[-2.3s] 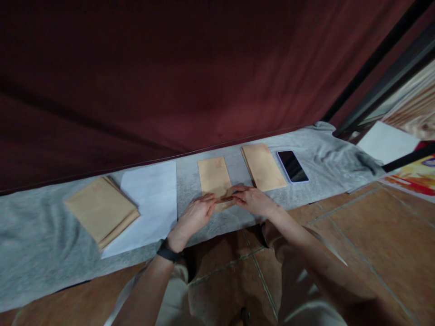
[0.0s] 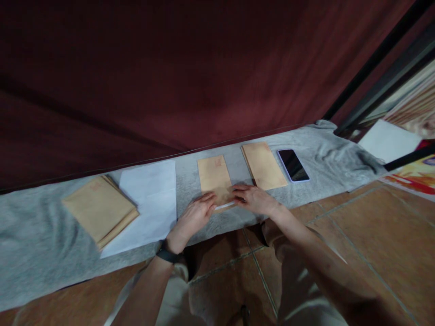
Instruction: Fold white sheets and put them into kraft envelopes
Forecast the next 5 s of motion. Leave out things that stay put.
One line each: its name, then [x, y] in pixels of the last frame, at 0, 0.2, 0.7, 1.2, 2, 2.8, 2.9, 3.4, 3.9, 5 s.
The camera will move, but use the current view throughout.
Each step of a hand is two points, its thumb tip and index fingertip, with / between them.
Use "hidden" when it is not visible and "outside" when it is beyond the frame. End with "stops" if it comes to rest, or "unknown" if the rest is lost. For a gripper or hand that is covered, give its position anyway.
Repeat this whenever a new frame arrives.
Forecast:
left hand: [214, 206]/[219, 198] [213, 203]/[218, 198] [224, 194]/[226, 182] [217, 187]/[217, 176] [211, 204]/[216, 189] [209, 205]/[207, 190] [215, 211]/[216, 194] [217, 222]/[217, 203] [223, 220]/[219, 200] [226, 220]/[219, 200]
right hand: [235, 201]/[230, 198] [235, 200]/[229, 197] [226, 210]/[223, 192] [227, 211]/[221, 199] [219, 213]/[214, 200] [220, 220]/[223, 198] [221, 219]/[223, 198] [211, 213]/[210, 197] [210, 175]/[209, 164] [209, 195]/[203, 184]

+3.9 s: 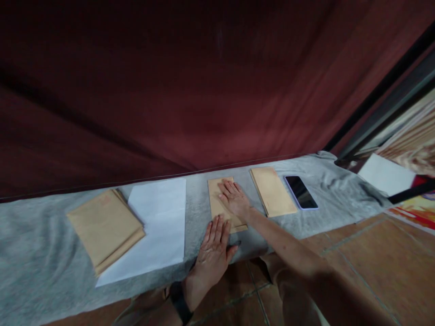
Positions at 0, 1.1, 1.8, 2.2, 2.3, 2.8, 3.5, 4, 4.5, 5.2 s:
kraft envelope: [226, 205] [225, 204] [225, 203] [225, 204] [225, 204] [230, 187] [229, 209] [232, 212] [234, 212] [233, 209]
left hand: [234, 246]/[230, 223] [236, 247]/[229, 223] [219, 239]/[217, 220] [217, 232]/[215, 212] [217, 229]/[212, 211] [219, 212]/[221, 208] [221, 225]/[220, 215] [222, 229]/[219, 212] [227, 235]/[228, 219] [227, 254]/[239, 240]
right hand: [221, 196]/[220, 185] [220, 217]/[213, 205] [222, 239]/[223, 216] [222, 239]/[224, 215] [223, 240]/[224, 216] [238, 213]/[233, 200] [248, 201]/[246, 199] [234, 201]/[230, 191] [226, 199]/[223, 190] [222, 222]/[214, 210]

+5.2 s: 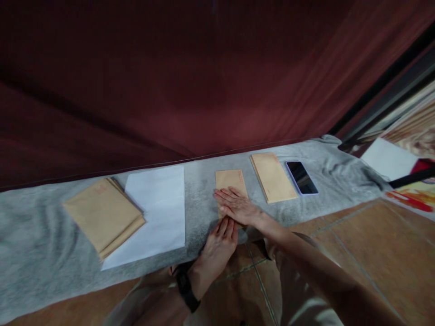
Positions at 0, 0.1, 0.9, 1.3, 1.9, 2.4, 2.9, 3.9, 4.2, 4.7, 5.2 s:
kraft envelope: [232, 196] [232, 196] [234, 196] [235, 196] [234, 197] [234, 197] [232, 197] [231, 179] [233, 177] [233, 185] [234, 183]
left hand: [227, 238]/[239, 225] [226, 238]/[237, 227] [222, 212]/[226, 203] [235, 201]/[237, 188] [243, 206]/[247, 193] [244, 241]/[247, 221] [221, 208]/[215, 197] [234, 206]/[230, 202] [235, 206]/[231, 202] [232, 208]/[223, 200] [249, 223]/[248, 203]
right hand: [221, 209]/[213, 197] [221, 212]/[214, 200] [226, 248]/[217, 228] [228, 262]/[216, 236] [241, 248]/[231, 253] [252, 200]/[249, 203] [247, 202]/[245, 200] [247, 199]/[247, 199] [249, 199]/[252, 200] [248, 203]/[251, 204] [250, 205]/[250, 201]

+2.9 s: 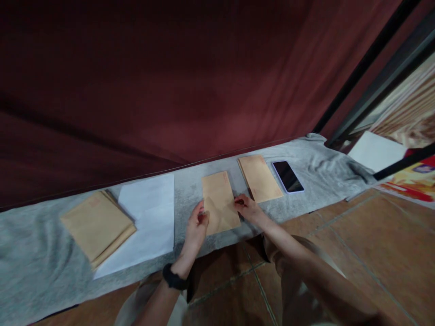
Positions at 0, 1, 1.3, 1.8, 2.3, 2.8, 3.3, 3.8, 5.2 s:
kraft envelope: [220, 201] [216, 183] [218, 182] [220, 189] [221, 187] [220, 188] [226, 181] [233, 177] [258, 176]
left hand: [208, 212]/[204, 202] [218, 209]/[217, 205] [220, 209]/[217, 205] [218, 211]/[211, 204] [236, 224]/[234, 206] [231, 227]/[222, 206] [231, 225]/[229, 207] [228, 206]/[225, 198] [255, 198]/[251, 187]
right hand: [235, 205]/[233, 203] [232, 202]/[233, 202] [234, 201]/[237, 202] [234, 206]/[238, 206] [238, 207]/[238, 204] [241, 206]/[242, 204] [248, 200]/[248, 198] [253, 194]/[255, 193] [277, 190]/[276, 190]

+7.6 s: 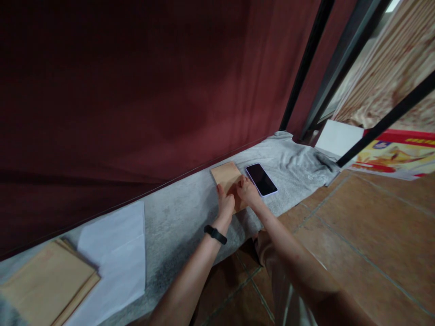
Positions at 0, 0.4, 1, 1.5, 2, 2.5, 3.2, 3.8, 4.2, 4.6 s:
white paper sheet: [109, 258] [109, 258] [109, 258] [109, 258] [109, 258] [109, 258] [109, 258] [105, 268] stops
right hand: [240, 184]/[240, 178] [239, 185]/[240, 178] [240, 186]/[241, 178] [241, 187]/[242, 176] [239, 188]/[241, 177] [227, 192]/[225, 178] [196, 214]/[193, 208] [168, 237]/[170, 233] [146, 246]/[140, 241] [147, 248]/[141, 242]

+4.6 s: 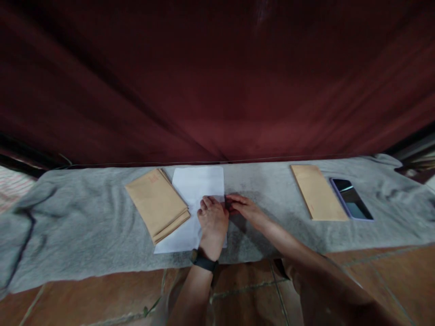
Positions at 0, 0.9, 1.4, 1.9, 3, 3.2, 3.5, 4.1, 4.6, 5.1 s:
white paper sheet: [196, 206] [203, 204] [224, 203] [243, 202] [257, 203] stops
left hand: [220, 207]/[211, 200] [231, 208]/[231, 203] [234, 201]/[233, 197] [228, 199]/[224, 191] [256, 205]/[251, 191] [260, 205]/[255, 190] [253, 206]/[255, 191] [258, 204]/[256, 189] [270, 212]/[268, 197] [277, 218]/[275, 206]
right hand: [232, 207]/[225, 199] [237, 204]/[233, 204] [250, 200]/[246, 199] [267, 198]/[263, 197] [283, 197]/[281, 187] [274, 194]/[269, 184] [255, 198]/[251, 187] [264, 191]/[263, 180] [270, 188]/[271, 177] [255, 194]/[248, 185]

